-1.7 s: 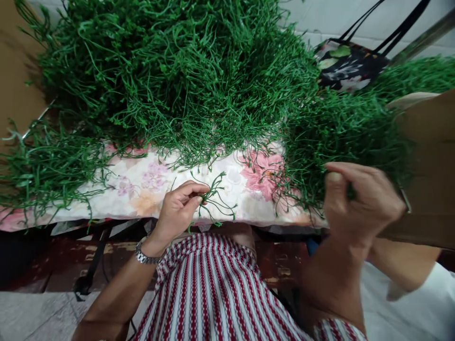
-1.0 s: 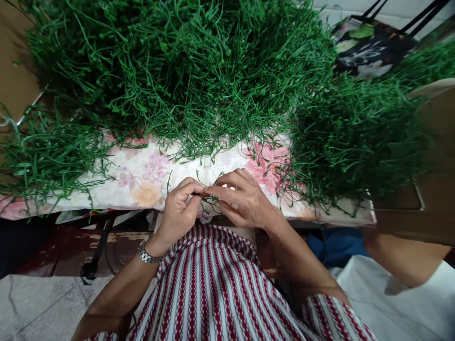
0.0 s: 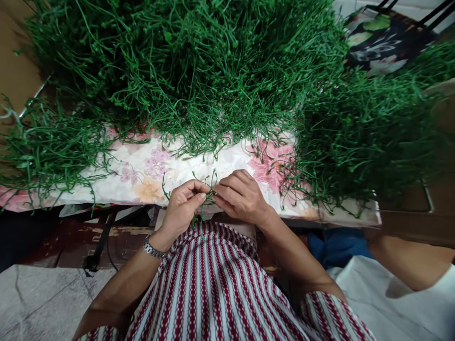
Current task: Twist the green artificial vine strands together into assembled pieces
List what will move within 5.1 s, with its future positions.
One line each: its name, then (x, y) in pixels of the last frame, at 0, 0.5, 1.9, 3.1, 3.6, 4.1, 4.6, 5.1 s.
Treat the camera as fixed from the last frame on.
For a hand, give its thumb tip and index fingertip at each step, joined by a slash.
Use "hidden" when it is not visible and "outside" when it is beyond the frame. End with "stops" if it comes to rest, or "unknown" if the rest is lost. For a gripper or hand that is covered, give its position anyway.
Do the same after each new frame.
left hand: (208, 194)/(208, 192) (208, 196)/(209, 197) (204, 200)/(205, 206) (206, 195)/(209, 195) (202, 202)/(205, 209) (202, 197)/(204, 195) (204, 192)/(196, 184) (209, 198)/(205, 194)
right hand: (214, 195)/(213, 190) (218, 190)/(215, 191) (212, 204)/(212, 200) (209, 197)/(209, 191) (211, 203)/(210, 204) (229, 189)/(227, 194) (207, 198)/(200, 187) (209, 196)/(210, 196)

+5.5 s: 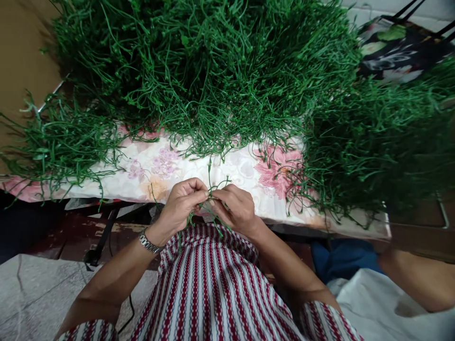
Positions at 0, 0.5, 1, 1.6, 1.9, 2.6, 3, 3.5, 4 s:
green artificial vine sprig: (208, 199) (208, 201) (207, 202) (209, 203) (208, 205) (200, 206) (208, 199) (201, 212) (207, 202)
left hand: (212, 193)/(205, 195) (205, 199)/(203, 199) (208, 195)/(204, 196) (208, 197)/(206, 199) (210, 202)/(207, 205) (208, 201)/(203, 207) (211, 194)/(208, 199) (209, 189)/(200, 196) (209, 186)/(203, 192)
right hand: (213, 201)/(209, 197) (218, 201)/(208, 192) (215, 199)/(211, 195) (214, 199)/(211, 197) (214, 201)/(212, 201) (216, 199)/(216, 202) (205, 201)/(211, 204) (207, 215)/(211, 220) (213, 187)/(212, 193)

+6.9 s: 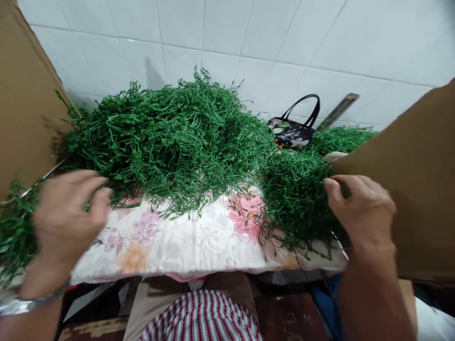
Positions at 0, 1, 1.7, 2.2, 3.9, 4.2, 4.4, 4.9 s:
long green artificial vine strand bunch: hidden hidden hidden hidden hidden outside (100, 282) (159, 248)
tangled clump of green artificial vines: hidden (244, 148) (204, 176) (208, 183) (201, 194) stops
right hand: (319, 180)/(325, 179) (248, 132)/(247, 130) (190, 178)/(182, 177) (195, 218)/(182, 207) (154, 260)/(144, 250) (147, 266)/(147, 264) (180, 267)/(176, 266) (202, 255)/(202, 255)

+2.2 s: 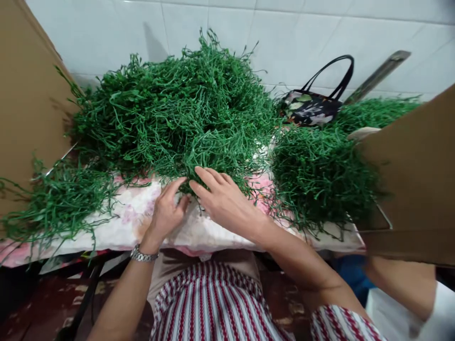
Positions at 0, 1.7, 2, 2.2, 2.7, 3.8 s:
long green artificial vine strand bunch: hidden hidden (45, 283) (120, 248) (170, 222) (197, 235)
tangled clump of green artificial vines: (217, 163) (209, 175) stops
right hand: (204, 196)/(191, 186) (166, 233)/(157, 224) (160, 238)/(161, 236) (190, 240)/(186, 239) (211, 230)/(211, 231) (208, 230)/(202, 224)

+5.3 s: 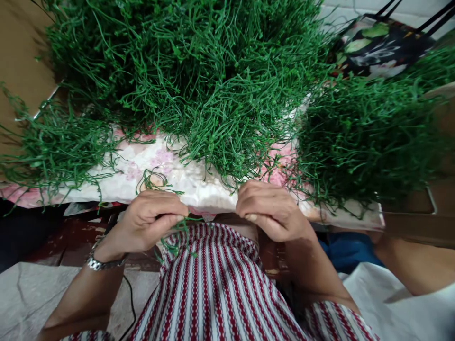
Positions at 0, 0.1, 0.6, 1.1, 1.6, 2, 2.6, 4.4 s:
long green artificial vine strand bunch: (178, 227) (186, 226) (197, 229) (202, 207) (199, 212) (197, 224) (201, 209) hidden
left hand: (192, 212)/(194, 223) (196, 208)/(199, 216) (192, 212)/(197, 225) (201, 196)/(206, 196) (204, 206)/(207, 201) (203, 215)/(196, 227) (206, 195)/(211, 195) (189, 193)/(191, 192)
right hand: (239, 212)/(232, 219) (236, 202)/(227, 204) (218, 221)/(226, 224) (208, 200)/(207, 192) (205, 213)/(214, 209) (212, 218)/(215, 222) (209, 197)/(211, 198) (424, 144)/(451, 120)

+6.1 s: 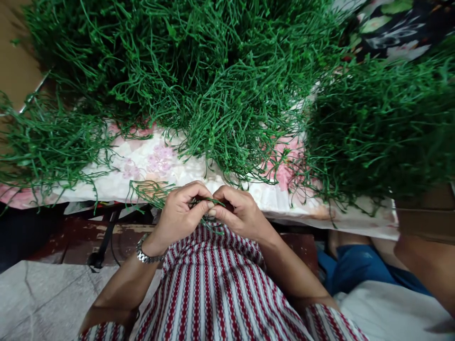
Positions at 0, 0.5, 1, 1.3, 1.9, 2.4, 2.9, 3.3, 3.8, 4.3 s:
long green artificial vine strand bunch: (205, 205) (206, 216) (202, 217) (206, 207) (196, 218) (197, 228) (208, 227) (210, 226) (216, 225) (218, 225)
left hand: (210, 200)/(210, 204) (209, 208)/(211, 212) (206, 204)/(206, 207) (215, 205)/(218, 203) (197, 202)/(194, 204) (199, 203)/(193, 197) (209, 206)/(203, 199) (210, 206)/(205, 199) (217, 206)/(211, 197) (218, 205)/(216, 197)
right hand: (209, 210)/(216, 207) (214, 214)/(214, 215) (230, 204)/(226, 211) (212, 213)/(211, 206) (206, 244)/(204, 244) (189, 274)/(187, 270) (194, 275)/(193, 272) (217, 262)/(214, 266) (225, 256)/(223, 258) (222, 256)/(220, 255)

